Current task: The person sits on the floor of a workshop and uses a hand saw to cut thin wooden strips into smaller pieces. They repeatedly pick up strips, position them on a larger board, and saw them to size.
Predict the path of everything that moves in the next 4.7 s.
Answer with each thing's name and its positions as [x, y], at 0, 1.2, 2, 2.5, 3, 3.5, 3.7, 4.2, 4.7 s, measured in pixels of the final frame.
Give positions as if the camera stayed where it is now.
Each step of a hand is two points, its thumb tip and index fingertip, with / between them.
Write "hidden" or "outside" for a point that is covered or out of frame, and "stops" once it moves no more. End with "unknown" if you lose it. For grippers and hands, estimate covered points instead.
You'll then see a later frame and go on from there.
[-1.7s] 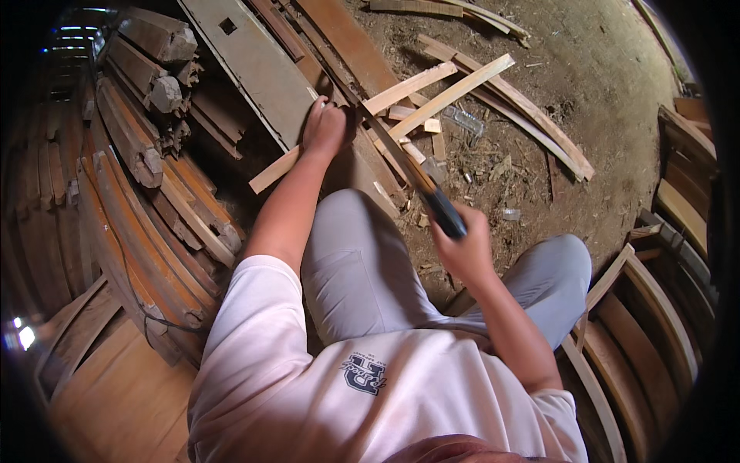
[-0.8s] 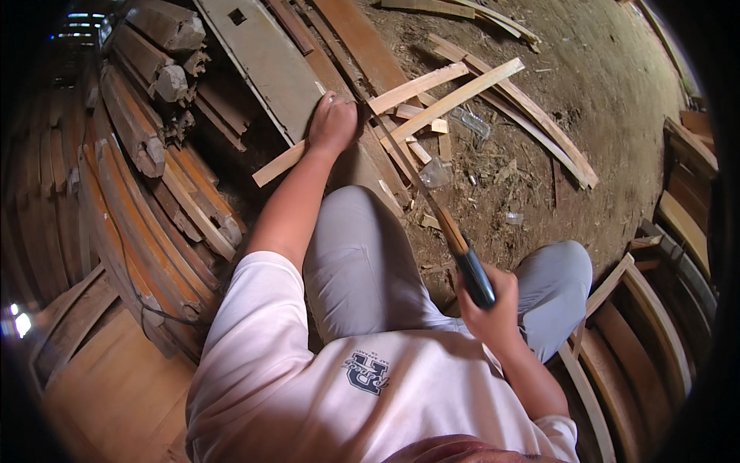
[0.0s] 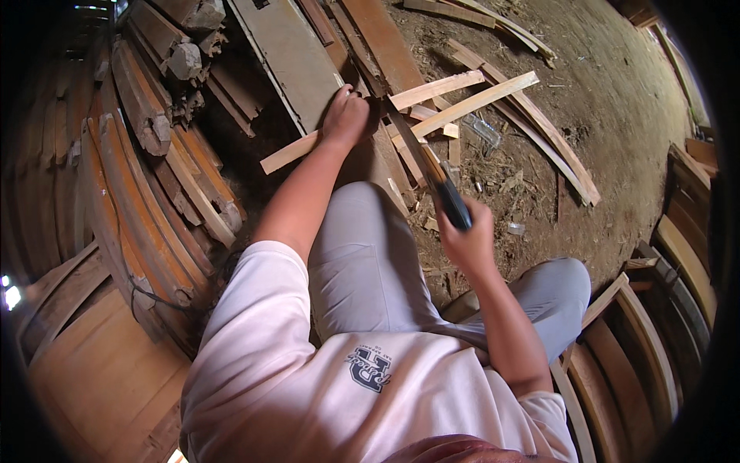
hand saw with black and orange handle: [416, 150] [405, 136] [432, 187] [425, 172] [438, 169] [451, 198] [482, 224] [612, 201] [523, 173]
short wooden strip: [319, 138] [323, 139] [313, 142] [315, 141] [312, 137] [310, 135] [307, 136] [304, 131] [382, 171]
left hand: [357, 105]/[359, 106] [354, 107]/[357, 108] [358, 108]/[357, 111] [359, 108]/[359, 111] [361, 109]/[362, 110] [362, 106]/[360, 108] [369, 101]/[354, 111] [368, 96]/[354, 101] [492, 145]/[466, 154]
right hand: [442, 210]/[445, 214] [425, 196]/[429, 197] [449, 264]/[449, 262] [448, 251]/[448, 251] [457, 235]/[457, 236] [465, 267]/[465, 265] [494, 316]/[493, 310] [596, 239]/[593, 243] [510, 226]/[522, 218]

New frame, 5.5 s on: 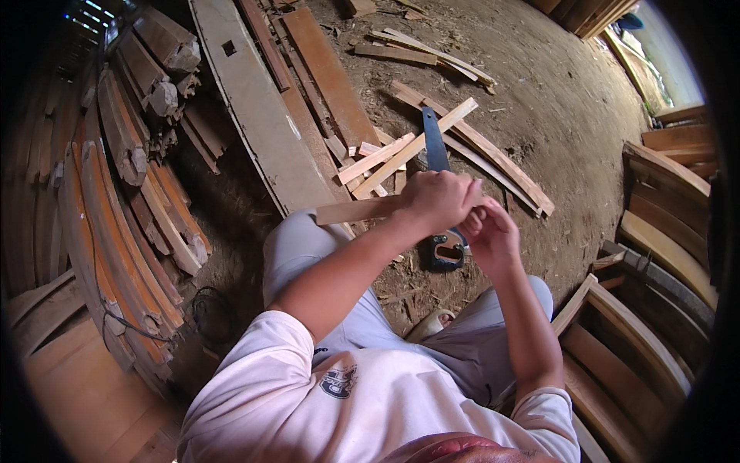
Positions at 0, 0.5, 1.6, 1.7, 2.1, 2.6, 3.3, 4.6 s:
hand saw with black and orange handle: [437, 162] [437, 162] [437, 162] [437, 162] [437, 162] [436, 175] [465, 221] [470, 245]
short wooden strip: [391, 206] [497, 208] [427, 119] [420, 83] [387, 65] stops
long pale curved wooden strip: [415, 147] [415, 147] [415, 147] [415, 147] [415, 147] [415, 147] [415, 147] [445, 139]
left hand: [477, 184]/[460, 193] [496, 191]/[494, 216] [382, 126]/[385, 140] [386, 126]/[387, 139] [402, 136]/[403, 149] [360, 133]/[361, 128] [379, 134]/[375, 136] [390, 188]/[385, 175]
right hand: [487, 201]/[486, 211] [510, 207]/[508, 219] [441, 141]/[436, 139] [443, 95]/[438, 99] [479, 113]/[489, 110] [430, 195]/[465, 183] [448, 229]/[486, 237] [476, 158]/[475, 148]

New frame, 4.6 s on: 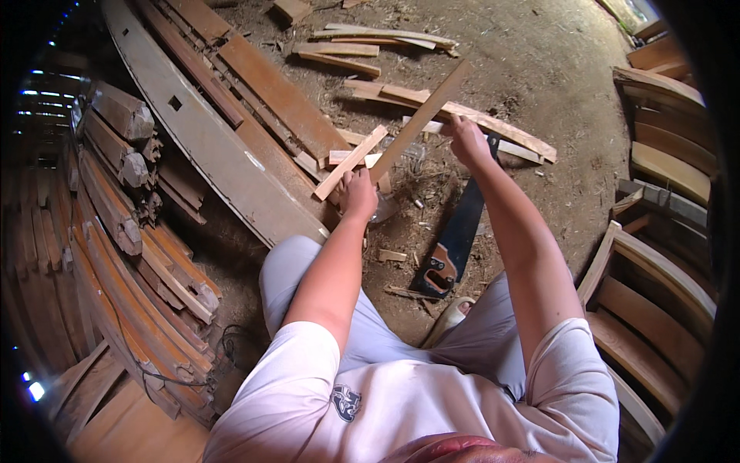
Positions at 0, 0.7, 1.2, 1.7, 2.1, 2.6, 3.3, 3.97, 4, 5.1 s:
long pale curved wooden strip: [419, 122] [474, 122] [458, 140] [480, 181] [480, 162] [487, 160] [483, 156] [468, 163] [466, 164] [462, 134]
long narrow curved wooden strip: [472, 135] [568, 96] [503, 203] [507, 215] [512, 203] [517, 197] [514, 188] [489, 188] [488, 190] [484, 153]
left hand: [375, 188]/[367, 176] [420, 255]/[419, 241] [429, 282]/[432, 259] [452, 285]/[462, 265] [466, 286]/[474, 268] [469, 283]/[472, 269] [455, 275]/[457, 260] [475, 267]/[478, 260] [479, 264]/[482, 259] [469, 268]/[469, 254]
right hand: [457, 132]/[454, 121] [608, 49]/[601, 33] [559, 144]/[547, 118] [587, 100]/[581, 92] [577, 90]/[564, 75] [575, 96]/[562, 82] [565, 111]/[552, 91] [529, 76]/[518, 41] [526, 78]/[515, 43] [490, 93]/[468, 75]

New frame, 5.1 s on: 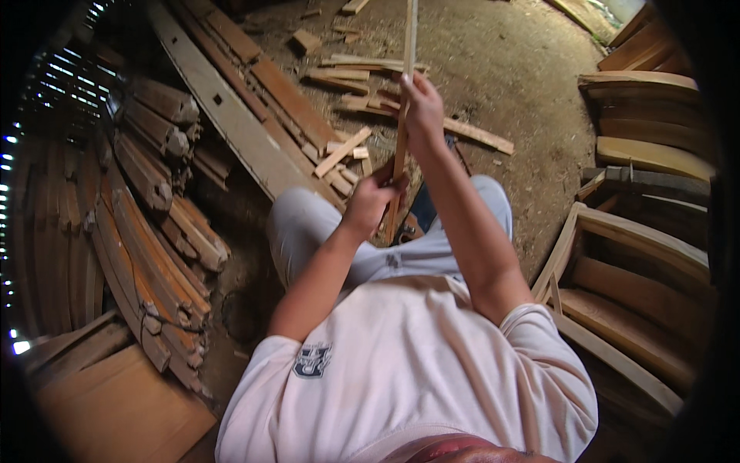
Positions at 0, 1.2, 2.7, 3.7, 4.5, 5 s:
hand saw with black and orange handle: [421, 208] [421, 208] [421, 208] [443, 207] [473, 190] [369, 123]
long pale curved wooden strip: [404, 110] [406, 103] [289, 158] [259, 175] [268, 178] [266, 179]
long narrow curved wooden strip: [408, 112] [411, 106] [298, 161] [265, 176] [272, 182] [269, 183]
left hand: [404, 180]/[407, 175] [405, 183]/[405, 167] [305, 154]/[286, 163] [267, 167]/[257, 174] [304, 143]/[300, 142] [304, 151]/[299, 147]
right hand: [406, 78]/[398, 72] [415, 73]/[401, 73] [272, 234]/[277, 228] [415, 260]/[416, 259] [457, 198]/[458, 208] [371, 140]/[378, 146]

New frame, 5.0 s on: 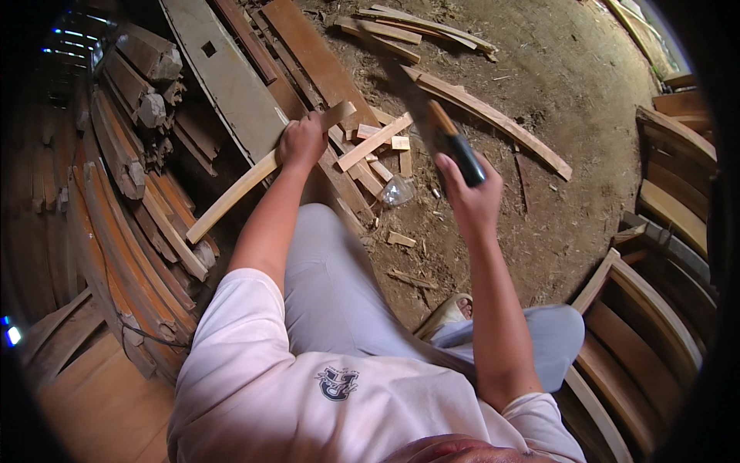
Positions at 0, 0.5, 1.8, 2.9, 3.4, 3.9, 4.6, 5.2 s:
hand saw with black and orange handle: [425, 113] [364, 82] [393, 142] [502, 167] [493, 174] [468, 229] [444, 201] [426, 212]
long pale curved wooden strip: [266, 166] [263, 165] [265, 162] [256, 103] [258, 142] stops
long narrow curved wooden strip: [269, 170] [266, 170] [268, 167] [270, 158] [266, 166] [267, 186] [298, 193] [265, 207]
left hand: [321, 129]/[314, 123] [329, 131]/[307, 129] [332, 128]/[308, 127] [312, 69]/[290, 62] [331, 118]/[322, 93] [328, 130]/[323, 120] [358, 134]/[347, 135] [330, 143]/[326, 145]
right hand: [441, 157]/[445, 161] [380, 122]/[381, 132] [439, 193]/[439, 190] [536, 202]/[533, 216] [526, 210]/[525, 218] [490, 328]/[506, 313] [470, 287]/[473, 289] [450, 295]/[465, 279]

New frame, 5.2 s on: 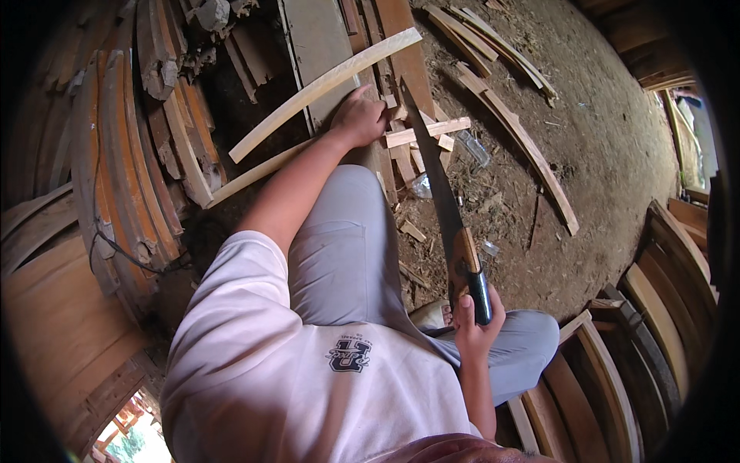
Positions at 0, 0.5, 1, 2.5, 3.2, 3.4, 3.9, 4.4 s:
hand saw with black and orange handle: [449, 214] [443, 221] [447, 217] [440, 214] [435, 205] [431, 188] [440, 223] [429, 197]
left hand: [384, 115]/[379, 116] [371, 110]/[371, 104] [370, 109]/[367, 111] [368, 116]/[364, 122] [361, 114]/[362, 118] [363, 114]/[362, 118] [367, 114]/[363, 116] [362, 117]/[358, 121]
right hand: [459, 298]/[473, 288] [454, 297]/[465, 308] [456, 298]/[480, 290] [454, 289]/[462, 301] [447, 272]/[454, 284] [444, 256]/[449, 269] [453, 295]/[459, 305] [438, 266]/[442, 276]

